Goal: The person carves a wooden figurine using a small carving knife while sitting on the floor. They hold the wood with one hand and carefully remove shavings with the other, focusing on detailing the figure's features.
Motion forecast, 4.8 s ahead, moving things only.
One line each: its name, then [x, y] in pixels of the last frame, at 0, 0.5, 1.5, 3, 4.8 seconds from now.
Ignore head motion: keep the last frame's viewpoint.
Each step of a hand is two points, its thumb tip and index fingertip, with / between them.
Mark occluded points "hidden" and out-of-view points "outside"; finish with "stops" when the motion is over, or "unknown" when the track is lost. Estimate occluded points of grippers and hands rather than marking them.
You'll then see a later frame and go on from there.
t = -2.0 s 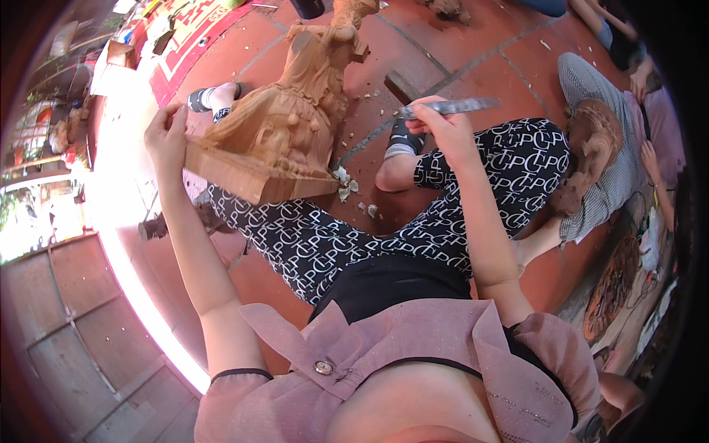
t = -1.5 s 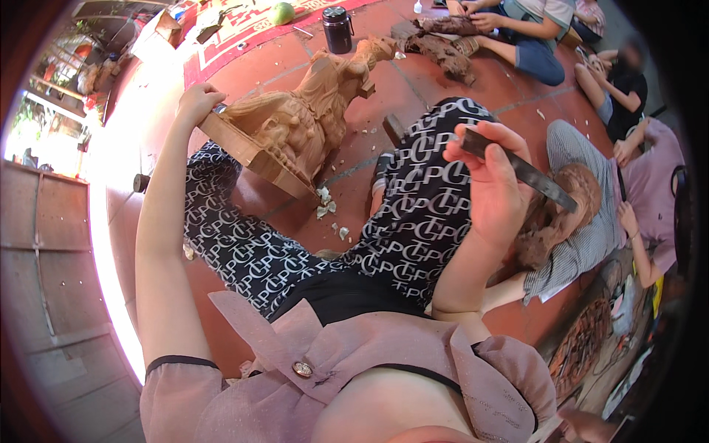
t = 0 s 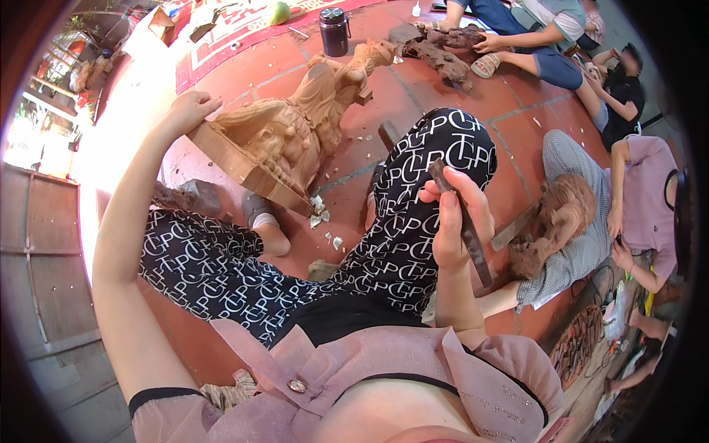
carved wooden figurine: [296, 127] [291, 126] [281, 127] [272, 120] [273, 119]
flat metal carving knife: [465, 221] [544, 79] [331, 65] hidden [299, 145]
left hand: [217, 103]/[208, 110] [221, 111]/[214, 117] [224, 109]/[219, 109] [179, 89]/[188, 89] [191, 86]/[189, 93]
right hand: [448, 190]/[449, 169] [514, 43]/[501, 26] [311, 64]/[304, 65] [285, 42]/[281, 46] [273, 137]/[273, 131]

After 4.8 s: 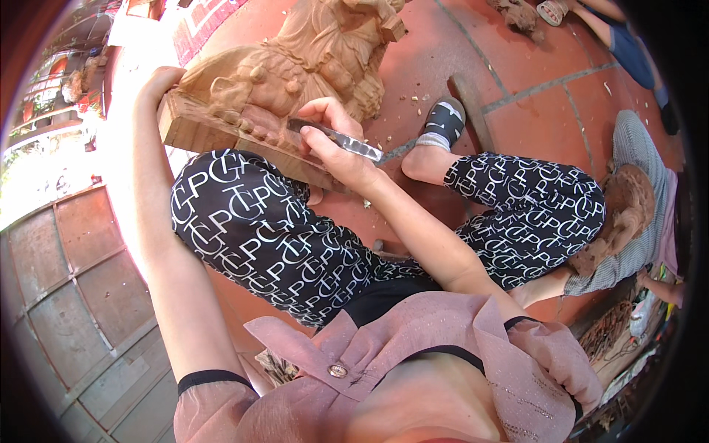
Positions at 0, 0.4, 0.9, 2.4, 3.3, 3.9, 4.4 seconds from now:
carved wooden figurine: [297, 78] [291, 66] [288, 63] [287, 60] [285, 65] stops
flat metal carving knife: [337, 137] [310, 110] [308, 96] [280, 105] [313, 76] [330, 77] [327, 78]
right hand: [301, 135]/[300, 124] [274, 108]/[281, 101] [278, 92]/[285, 90] [243, 109]/[251, 107] [281, 72]/[286, 80] [296, 75]/[302, 75] [304, 72]/[302, 69]

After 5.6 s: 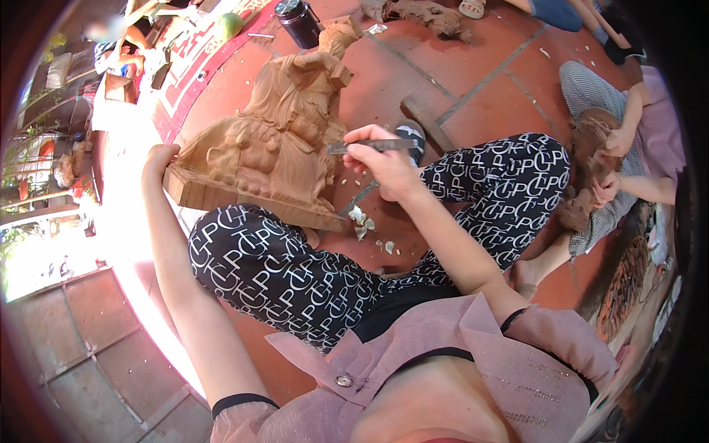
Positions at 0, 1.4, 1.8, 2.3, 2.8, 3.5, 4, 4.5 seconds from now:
carved wooden figurine: [279, 138] [266, 152] stops
flat metal carving knife: [373, 145] [331, 112] [334, 96] [335, 93] [334, 97] [349, 80] [322, 87] [320, 87]
right hand: [354, 146]/[349, 140] [313, 117]/[316, 113] [316, 107]/[312, 105] [311, 104]/[309, 105] [313, 100]/[310, 100] [323, 80]/[323, 82] [305, 98]/[310, 97] [304, 96]/[307, 96]

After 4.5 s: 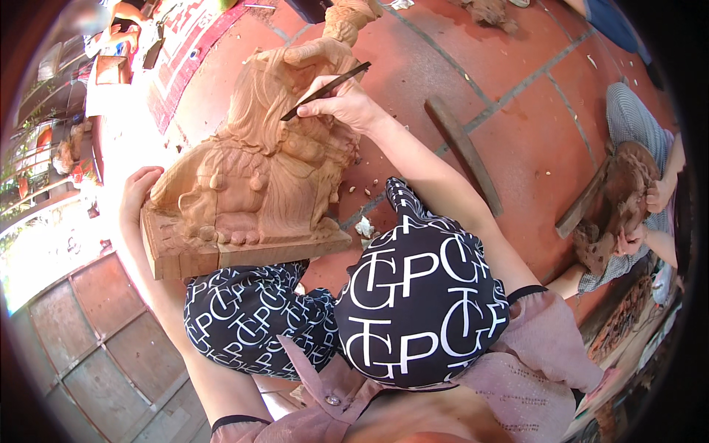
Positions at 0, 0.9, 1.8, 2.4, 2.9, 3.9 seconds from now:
flat metal carving knife: [326, 90] [336, 83] [367, 68] [381, 84] [369, 63] [365, 73]
right hand: [303, 103]/[309, 101] [306, 96]/[311, 91] [335, 68]/[340, 72] [363, 80]/[363, 85] [348, 60]/[350, 59] [338, 68]/[342, 72]

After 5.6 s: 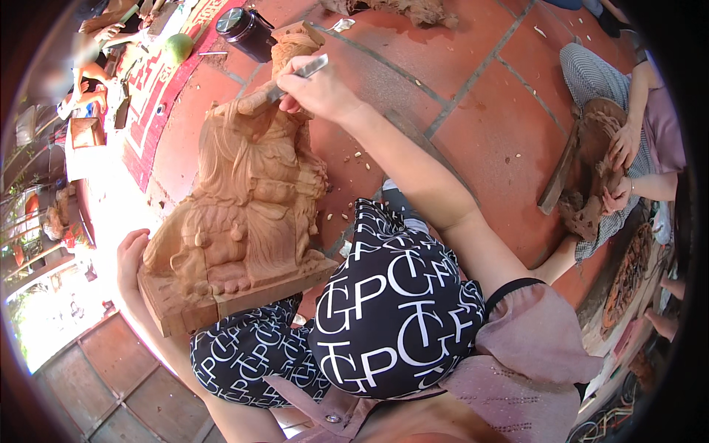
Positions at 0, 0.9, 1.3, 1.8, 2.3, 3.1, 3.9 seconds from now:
flat metal carving knife: [299, 76] [315, 60] [320, 63] [313, 61] [305, 62] [308, 68] [323, 36]
right hand: [285, 74]/[285, 81] [303, 58]/[306, 65] [300, 66]/[303, 71] [298, 58]/[300, 66] [292, 65]/[297, 70] [294, 66]/[298, 72] [303, 41]/[299, 48]

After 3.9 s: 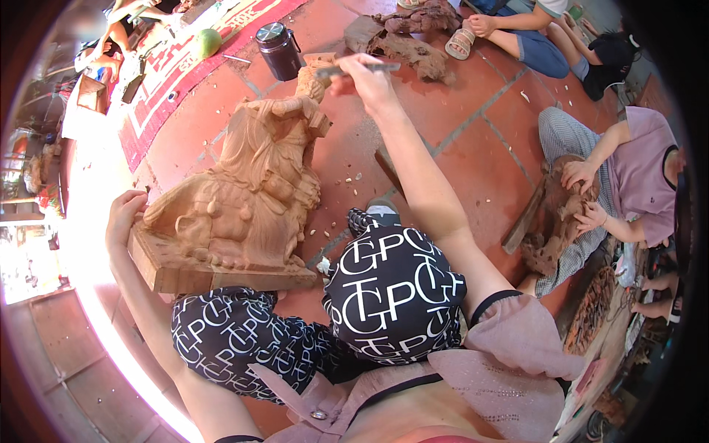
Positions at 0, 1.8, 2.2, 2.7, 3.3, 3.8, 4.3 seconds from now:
flat metal carving knife: [357, 70] [361, 72] [331, 89] [348, 97] [331, 105] [350, 131] [330, 149]
right hand: [340, 69]/[335, 74] [339, 72]/[333, 77] [324, 85]/[323, 93] [337, 88]/[332, 94] [324, 100]/[320, 105] [345, 124]/[338, 121] [322, 153]/[320, 142]

